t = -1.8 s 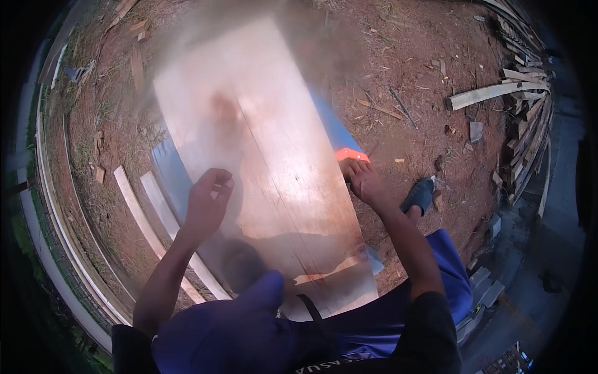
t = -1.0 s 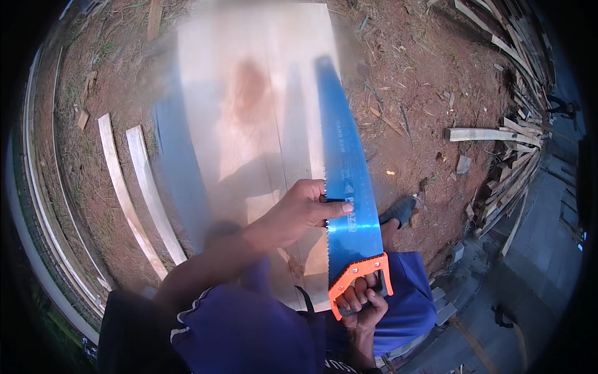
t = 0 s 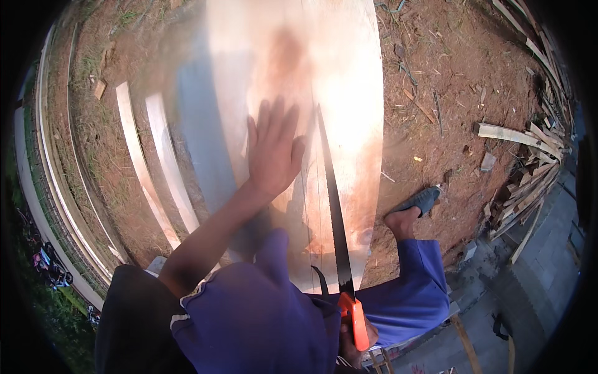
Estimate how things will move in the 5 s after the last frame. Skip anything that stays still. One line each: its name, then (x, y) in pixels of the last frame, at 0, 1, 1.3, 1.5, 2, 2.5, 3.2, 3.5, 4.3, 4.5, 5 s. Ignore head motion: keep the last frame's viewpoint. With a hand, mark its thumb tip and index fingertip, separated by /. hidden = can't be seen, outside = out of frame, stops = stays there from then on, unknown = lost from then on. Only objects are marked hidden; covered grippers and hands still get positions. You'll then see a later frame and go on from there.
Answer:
hand saw with orange handle: (339, 234) (339, 232) (329, 182) (336, 209) (328, 140) (329, 99) (328, 141) (336, 215) (329, 140) (326, 127) (333, 175)
right hand: (344, 319)/(352, 314) (340, 308)/(360, 292) (331, 250)/(347, 222) (344, 282)/(354, 258) (333, 183)/(341, 162) (331, 126)/(333, 116) (338, 178)/(341, 160) (349, 282)/(358, 256) (332, 186)/(346, 161) (326, 186)/(342, 175) (329, 230)/(331, 238)

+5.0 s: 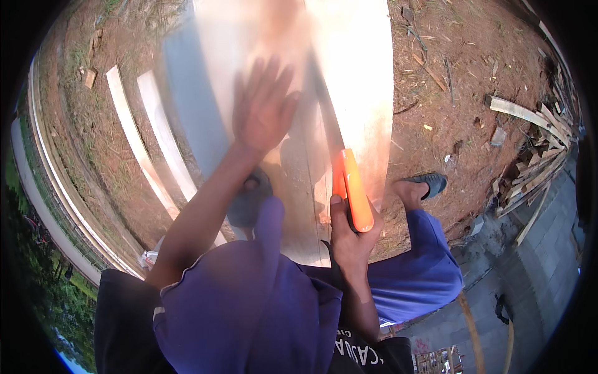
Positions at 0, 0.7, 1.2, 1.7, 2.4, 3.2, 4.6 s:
hand saw with orange handle: (338, 142) (339, 167) (328, 95) (331, 82) (331, 96) (338, 198) (340, 214)
right hand: (335, 202)/(338, 211) (342, 234)/(343, 233) (327, 160)/(328, 169) (331, 150)/(330, 159) (324, 159)/(328, 166) (342, 270)/(346, 266) (347, 284)/(350, 279)

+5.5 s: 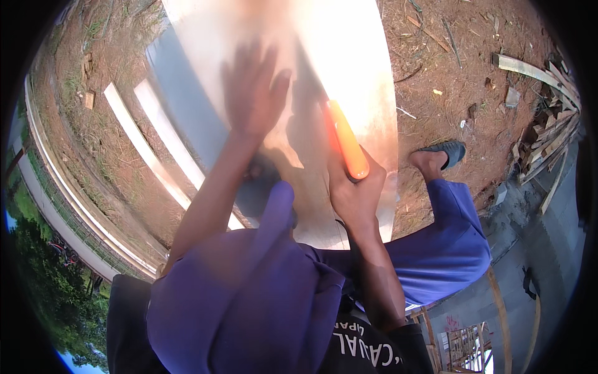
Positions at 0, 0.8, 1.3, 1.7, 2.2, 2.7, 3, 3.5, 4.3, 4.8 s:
hand saw with orange handle: (326, 101) (354, 209) (349, 174) (324, 73) (344, 158) (357, 206) (328, 104) (327, 95) (349, 193) (320, 88)
right hand: (335, 168)/(340, 175) (366, 285)/(369, 278) (360, 246)/(364, 246) (334, 138)/(339, 145) (354, 219)/(357, 220) (371, 287)/(372, 280) (337, 168)/(343, 178) (336, 160)/(345, 170) (358, 259)/(362, 258) (327, 146)/(335, 152)

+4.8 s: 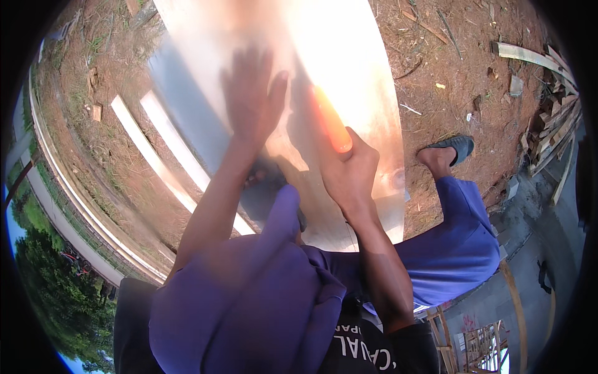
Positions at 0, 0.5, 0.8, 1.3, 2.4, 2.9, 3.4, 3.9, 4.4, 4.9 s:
hand saw with orange handle: (313, 88) (352, 157) (330, 155) (290, 83) (316, 137) (273, 46) (309, 124) (297, 99) (263, 23) (259, 14)
left hand: (283, 75)/(270, 51) (269, 73)/(261, 52) (269, 73)/(261, 52) (259, 76)/(252, 53) (261, 78)/(253, 54) (205, 89)/(201, 70) (251, 79)/(235, 31) (259, 86)/(240, 30) (261, 81)/(241, 28) (262, 80)/(242, 27)
right hand: (325, 145)/(333, 150) (359, 277)/(363, 268) (350, 258)/(354, 250) (309, 153)/(312, 158) (331, 227)/(333, 227) (283, 116)/(295, 130) (324, 220)/(330, 215) (316, 185)/(322, 189) (283, 87)/(288, 96) (277, 86)/(284, 94)

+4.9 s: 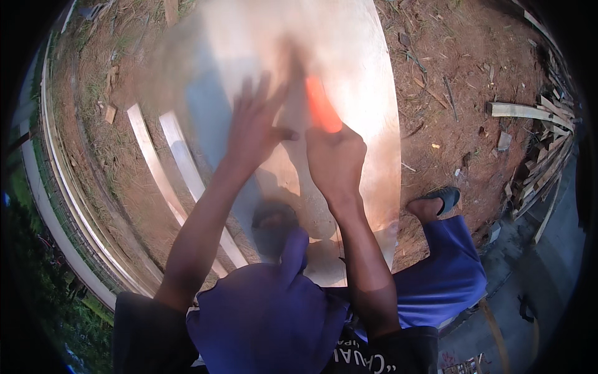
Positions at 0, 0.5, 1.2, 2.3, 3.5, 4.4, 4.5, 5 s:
hand saw with orange handle: (309, 79) (326, 148) (313, 79) (318, 117) (319, 91) (343, 223) (340, 215) (343, 217)
right hand: (315, 149)/(319, 156) (329, 210)/(331, 212) (319, 152)/(322, 160) (324, 177)/(329, 187) (321, 141)/(324, 149) (348, 297)/(352, 295) (346, 282)/(349, 280) (349, 289)/(353, 284)

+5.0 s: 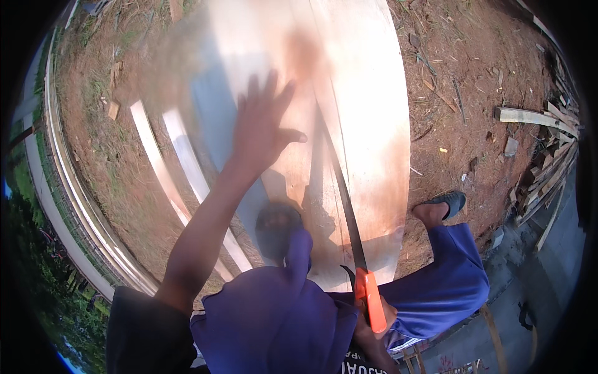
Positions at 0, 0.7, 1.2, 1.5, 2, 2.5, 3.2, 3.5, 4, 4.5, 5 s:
hand saw with orange handle: (351, 223) (346, 209) (348, 228) (332, 116) (334, 119) (335, 162) (332, 138) (347, 229) (346, 238) (345, 228) (345, 203)
right hand: (354, 295)/(358, 291) (353, 278)/(355, 279) (354, 301)/(357, 299) (332, 189)/(337, 191) (336, 184)/(339, 189) (337, 229)/(342, 232) (332, 202)/(338, 204) (352, 295)/(354, 291) (352, 308)/(354, 303) (347, 294)/(351, 294) (346, 268)/(350, 269)

